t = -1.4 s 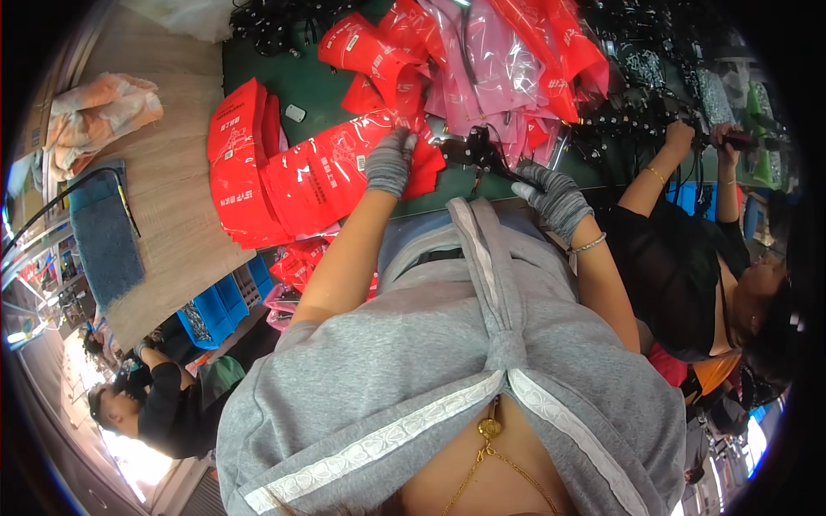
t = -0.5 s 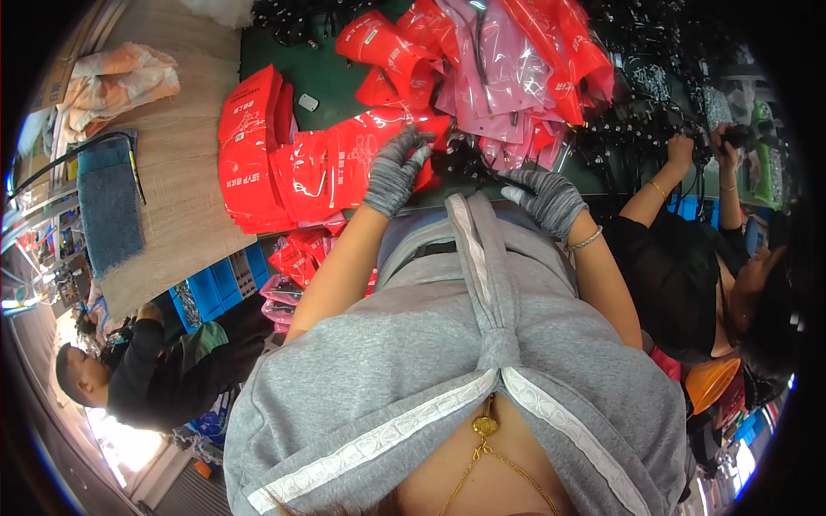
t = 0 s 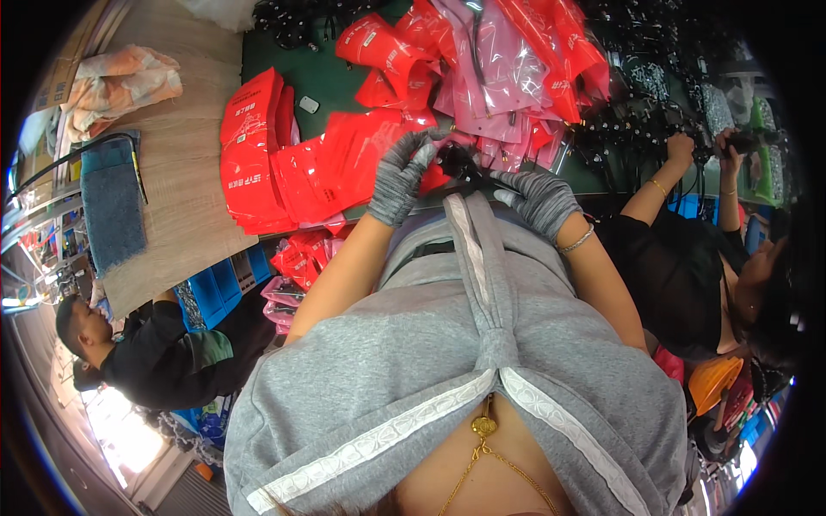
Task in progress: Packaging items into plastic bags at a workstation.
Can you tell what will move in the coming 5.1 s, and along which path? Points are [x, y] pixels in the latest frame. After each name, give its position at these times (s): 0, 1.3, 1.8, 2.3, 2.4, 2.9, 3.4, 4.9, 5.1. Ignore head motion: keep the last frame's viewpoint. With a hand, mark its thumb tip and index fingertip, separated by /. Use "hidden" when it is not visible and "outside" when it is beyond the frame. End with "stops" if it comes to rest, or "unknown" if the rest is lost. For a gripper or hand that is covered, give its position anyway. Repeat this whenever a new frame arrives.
black brake lever with cable: [458, 165] [454, 140] [442, 148] hidden hidden hidden hidden hidden hidden
red plastic bag: [374, 148] [370, 123] [429, 137] [419, 142] [374, 131] [413, 130] [417, 33] [402, 32] [402, 32]
black brake lever with cable: hidden hidden hidden hidden hidden hidden hidden [350, 56] [436, 100]
left hand: [434, 152]/[440, 137] [446, 145]/[445, 128] [424, 133]/[422, 129] [418, 145]/[418, 135] [431, 165]/[429, 150] [424, 202]/[431, 176] outside [351, 48]/[320, 18] [414, 131]/[397, 94]
right hand: [499, 197]/[496, 176] [465, 157]/[463, 140] [466, 169]/[466, 128] [452, 173]/[452, 129] [455, 163]/[458, 108] [405, 143]/[394, 105] [433, 78]/[414, 62] [435, 133]/[447, 126] [492, 182]/[508, 179]

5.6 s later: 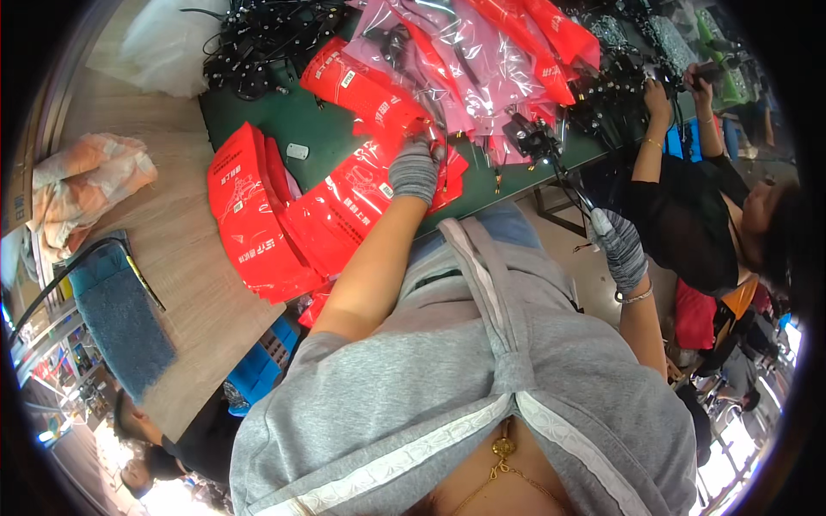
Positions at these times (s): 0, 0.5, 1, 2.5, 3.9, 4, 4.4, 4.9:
black brake lever with cable: [539, 144] [472, 204] [460, 187] hidden hidden hidden hidden hidden
red plastic bag: [416, 168] [404, 180] [392, 188] [482, 212] [434, 33] stops
black brake lever with cable: hidden hidden hidden hidden [265, 149] [272, 156] [344, 266] [357, 240]
left hand: [446, 151]/[420, 147] [426, 200]/[420, 189] [426, 202]/[418, 191] [480, 215]/[482, 189] [282, 161]/[257, 140] [283, 173]/[258, 135] [359, 283]/[347, 223] [369, 299]/[353, 258]
right hand: [597, 213]/[591, 237] [553, 226]/[555, 231] [546, 209]/[535, 226] [443, 218]/[413, 182] [379, 157]/[343, 65] [346, 212]/[292, 111] [380, 227]/[327, 153] [421, 217]/[413, 194]

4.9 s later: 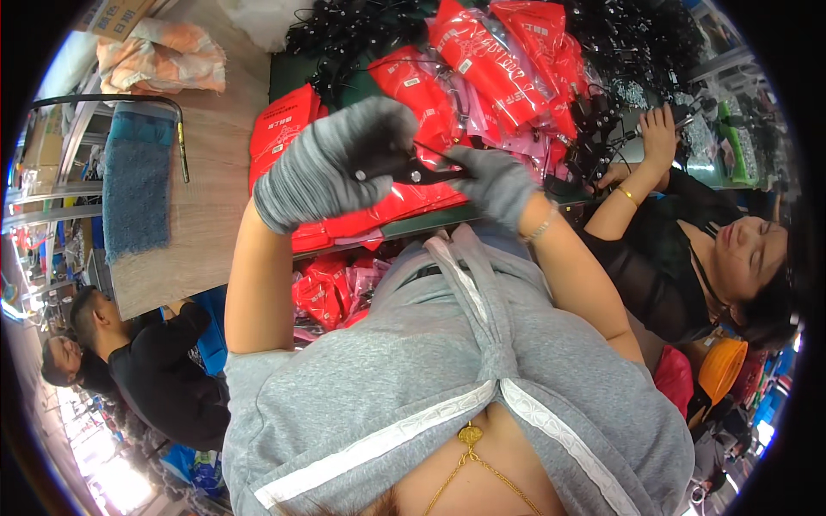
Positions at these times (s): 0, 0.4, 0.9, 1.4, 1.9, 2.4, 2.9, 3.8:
black brake lever with cable: [394, 165] [552, 171] [520, 204] [501, 193] [475, 191] [475, 195] hidden hidden
red plastic bag: [419, 196] [440, 171] [442, 176] [433, 173] [403, 167] [413, 169] [412, 134] [433, 46]
left hand: [399, 185]/[405, 135] [444, 185]/[431, 176] [467, 163]/[454, 141] [453, 189]/[447, 180] [457, 175]/[461, 166] [462, 166]/[466, 152] [472, 155]/[478, 141] [555, 140]/[548, 124]
right hand: [444, 182]/[442, 165] [579, 221]/[587, 211] [555, 245]/[565, 236] [538, 232]/[547, 221] [522, 225]/[529, 205] [511, 212]/[510, 190] [494, 173]/[490, 158] [494, 77]/[479, 53]

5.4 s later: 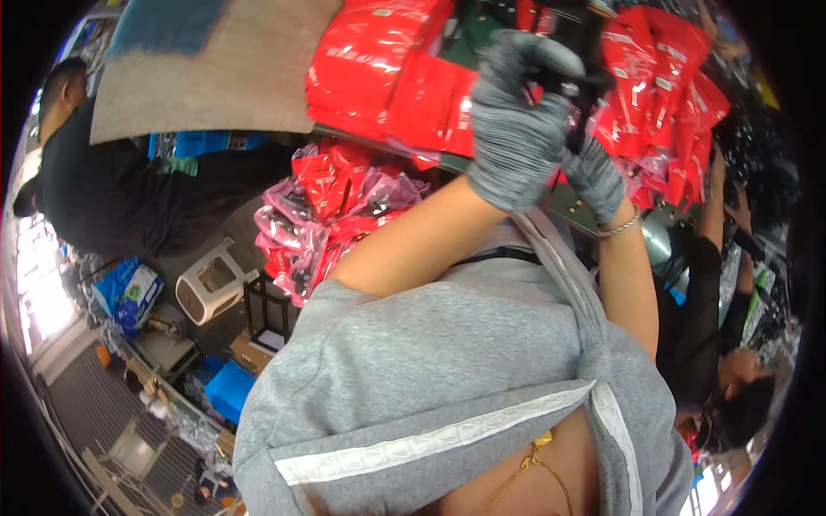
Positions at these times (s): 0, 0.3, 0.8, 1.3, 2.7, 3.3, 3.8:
black brake lever with cable: [572, 71] [635, 132] [633, 208] [571, 193] hidden hidden hidden
red plastic bag: hidden [533, 145] [526, 147] [527, 151] [615, 148] [678, 69] [681, 91]
black brake lever with cable: hidden hidden hidden hidden hidden [490, 16] [513, 11]
left hand: [572, 94]/[561, 66] [536, 142]/[530, 111] [548, 140]/[538, 124] [543, 171]/[537, 154] [661, 255]/[662, 241] [501, 37]/[483, 33] [519, 42]/[519, 50]
right hand: [546, 155]/[549, 133] [650, 206]/[658, 210] [635, 269]/[636, 269] [590, 249]/[593, 238] [657, 173]/[623, 146] [663, 93]/[699, 74] [655, 109]/[701, 96]

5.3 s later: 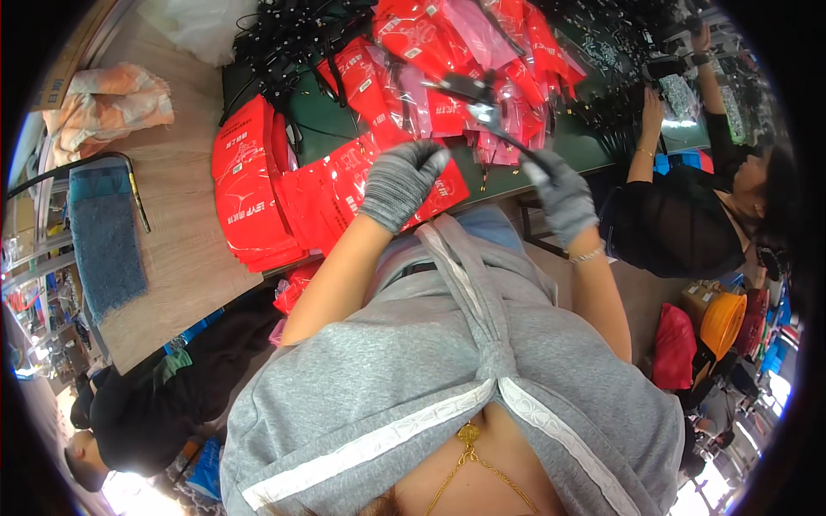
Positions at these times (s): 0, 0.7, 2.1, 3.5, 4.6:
black brake lever with cable: [480, 103] [494, 178] [445, 185] hidden hidden
red plastic bag: [432, 183] [416, 180] [352, 172] [367, 73] [389, 63]
left hand: [447, 158]/[438, 152] [426, 170]/[415, 157] [417, 160]/[413, 144] [319, 111]/[285, 113] [404, 106]/[396, 75]
right hand: [525, 169]/[526, 157] [538, 223]/[541, 207] [512, 217]/[508, 194] [402, 97]/[384, 75] [409, 141]/[380, 109]

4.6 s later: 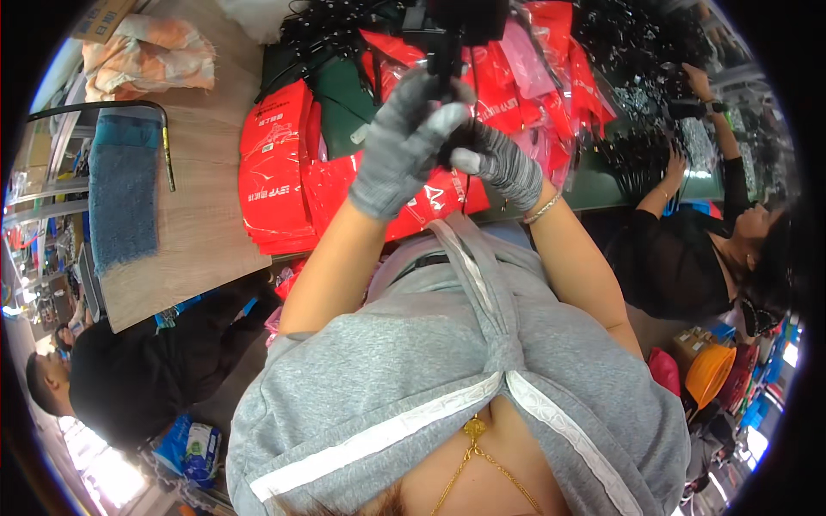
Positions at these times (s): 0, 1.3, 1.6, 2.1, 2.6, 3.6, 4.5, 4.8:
black brake lever with cable: [445, 52] [492, 192] [490, 191] [502, 221] [452, 170] hidden hidden hidden
red plastic bag: hidden [434, 196] [436, 195] [432, 201] [426, 184] [415, 133] [466, 43] [455, 44]
left hand: [461, 118]/[457, 88] [458, 200]/[452, 189] [453, 193]/[447, 183] [456, 192]/[454, 183] [402, 158]/[406, 148] [365, 113]/[377, 107] [321, 93]/[304, 77] [289, 78]/[277, 60]
right hand: [456, 151]/[432, 116] [530, 239]/[533, 231] [531, 239]/[537, 227] [523, 239]/[523, 218] [493, 222]/[490, 160] [441, 135]/[431, 122] [482, 111]/[481, 104] [479, 138]/[466, 114]

